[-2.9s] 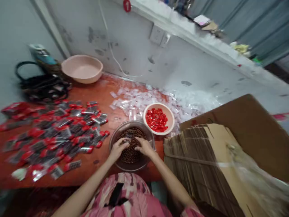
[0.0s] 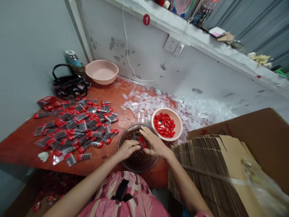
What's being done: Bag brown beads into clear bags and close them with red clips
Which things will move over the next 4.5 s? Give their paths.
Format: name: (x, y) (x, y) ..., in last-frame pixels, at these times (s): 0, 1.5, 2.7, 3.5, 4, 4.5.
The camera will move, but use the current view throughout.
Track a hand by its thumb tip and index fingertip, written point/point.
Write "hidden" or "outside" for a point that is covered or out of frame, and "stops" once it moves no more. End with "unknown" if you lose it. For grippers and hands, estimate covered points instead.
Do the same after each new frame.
clear bag of brown beads: (139, 145) (94, 113) hidden hidden hidden hidden
red clips: (142, 142) (99, 109) hidden hidden hidden hidden
clear bag of brown beads: hidden (139, 134) (139, 140) (141, 138) (140, 134) (138, 130)
left hand: (140, 146)/(142, 147) (102, 116)/(98, 112) (138, 140)/(141, 137) (139, 137)/(141, 135) (140, 135)/(141, 133) (137, 128)/(139, 127)
right hand: (144, 148)/(140, 132) (141, 134)/(140, 129) (141, 144)/(139, 137) (143, 142)/(141, 135) (150, 137)/(149, 137) (159, 126)/(158, 125)

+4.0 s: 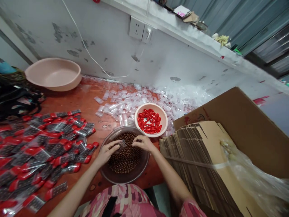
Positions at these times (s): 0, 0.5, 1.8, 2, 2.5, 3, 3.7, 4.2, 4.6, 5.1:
clear bag of brown beads: (121, 144) (118, 140) (114, 161) (109, 157) (110, 164) (107, 161) (50, 150) hidden hidden hidden
red clips: hidden (145, 120) (119, 157) (115, 152) (115, 160) (111, 156) (58, 143) hidden hidden hidden
left hand: (120, 146)/(122, 141) (115, 139)/(119, 136) (115, 161)/(120, 154) (110, 157)/(113, 149) (111, 164)/(115, 157) (108, 160)/(112, 152) (56, 148)/(55, 141) (113, 151)/(115, 143) (112, 152)/(117, 146) (114, 154)/(115, 150)
right hand: (133, 143)/(134, 142) (144, 125)/(143, 124) (121, 160)/(120, 158) (122, 156)/(119, 147) (117, 162)/(114, 156) (111, 154)/(105, 155) (121, 148)/(115, 141) (117, 152)/(113, 145) (118, 156)/(117, 144) (141, 131)/(139, 129)

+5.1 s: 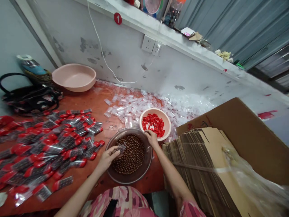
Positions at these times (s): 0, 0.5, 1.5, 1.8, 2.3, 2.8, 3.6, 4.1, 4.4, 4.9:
clear bag of brown beads: (121, 149) (122, 143) (127, 144) (122, 150) (120, 146) (121, 151) (68, 141) hidden hidden hidden
red clips: hidden (150, 123) (131, 140) (126, 148) (124, 143) (125, 148) (74, 135) hidden hidden hidden
left hand: (120, 151)/(121, 148) (122, 143)/(122, 141) (125, 146)/(127, 142) (122, 151)/(125, 147) (117, 147)/(120, 141) (121, 152)/(125, 146) (73, 139)/(71, 134) (114, 149)/(115, 140) (124, 149)/(126, 143) (122, 149)/(123, 144)
right hand: (145, 133)/(144, 132) (149, 124)/(150, 124) (133, 143)/(129, 136) (128, 151)/(123, 144) (131, 147)/(130, 139) (126, 148)/(120, 148) (123, 154)/(117, 147) (124, 147)/(122, 142) (130, 147)/(129, 142) (131, 155)/(130, 152)

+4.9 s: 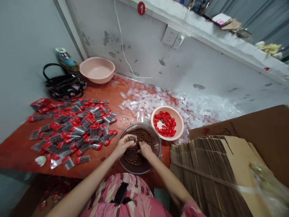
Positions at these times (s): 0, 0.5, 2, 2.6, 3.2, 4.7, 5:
clear bag of brown beads: (133, 140) (137, 141) (139, 134) (138, 141) (132, 147) (126, 147) (103, 130)
red clips: hidden hidden (163, 125) (143, 141) (135, 145) (128, 144) (109, 127)
left hand: (134, 141)/(135, 137) (134, 143)/(137, 139) (140, 135)/(142, 132) (138, 142)/(140, 138) (132, 147)/(135, 143) (126, 146)/(131, 140) (105, 130)/(107, 126)
right hand: (140, 148)/(139, 145) (142, 140)/(140, 137) (162, 124)/(163, 121) (145, 145)/(141, 139) (138, 148)/(135, 142) (130, 143)/(126, 142) (121, 120)/(121, 118)

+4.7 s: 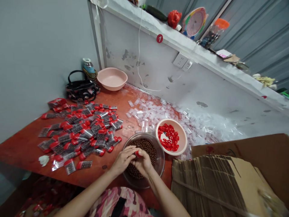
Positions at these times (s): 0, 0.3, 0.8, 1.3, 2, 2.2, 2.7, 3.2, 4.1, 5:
clear bag of brown beads: (134, 156) (113, 136) (105, 117) hidden hidden hidden hidden hidden hidden hidden
red clips: (137, 153) (118, 133) (110, 116) hidden hidden hidden hidden hidden hidden hidden
bunch of small clear bags: hidden (130, 126) (127, 115) (125, 116) (121, 107) (118, 107) (116, 105) (120, 105) (120, 114) (134, 159)
left hand: (134, 155)/(139, 149) (115, 136)/(117, 132) (108, 119)/(110, 113) (122, 117)/(125, 114) (120, 107)/(118, 108) (121, 107)/(122, 109) (120, 106)/(118, 104) (120, 107)/(120, 104) (124, 119)/(124, 109) (132, 156)/(131, 146)
right hand: (138, 152)/(135, 151) (130, 128)/(130, 126) (127, 116)/(128, 114) (125, 116)/(124, 113) (123, 107)/(123, 108) (120, 106)/(119, 106) (127, 104)/(128, 103) (127, 103)/(129, 102) (123, 118)/(124, 107) (129, 170)/(136, 150)

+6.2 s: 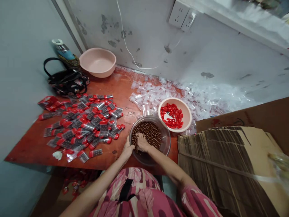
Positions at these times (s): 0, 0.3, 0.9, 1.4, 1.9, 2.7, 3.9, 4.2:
bunch of small clear bags: (134, 143) (136, 136) (142, 133) (144, 135) (139, 132) (145, 129) stops
left hand: (134, 146)/(133, 132) (133, 142)/(133, 131) (135, 135)/(133, 126) (138, 130)/(141, 125) (138, 126)/(137, 124) (141, 130)/(142, 125) (146, 131)/(146, 127) (145, 129)/(144, 126)
right hand: (137, 146)/(136, 134) (133, 141)/(137, 129) (138, 140)/(144, 126) (140, 141)/(144, 129) (152, 136)/(155, 130) (142, 133)/(147, 125) (172, 116)/(171, 116) (173, 117)/(171, 117)

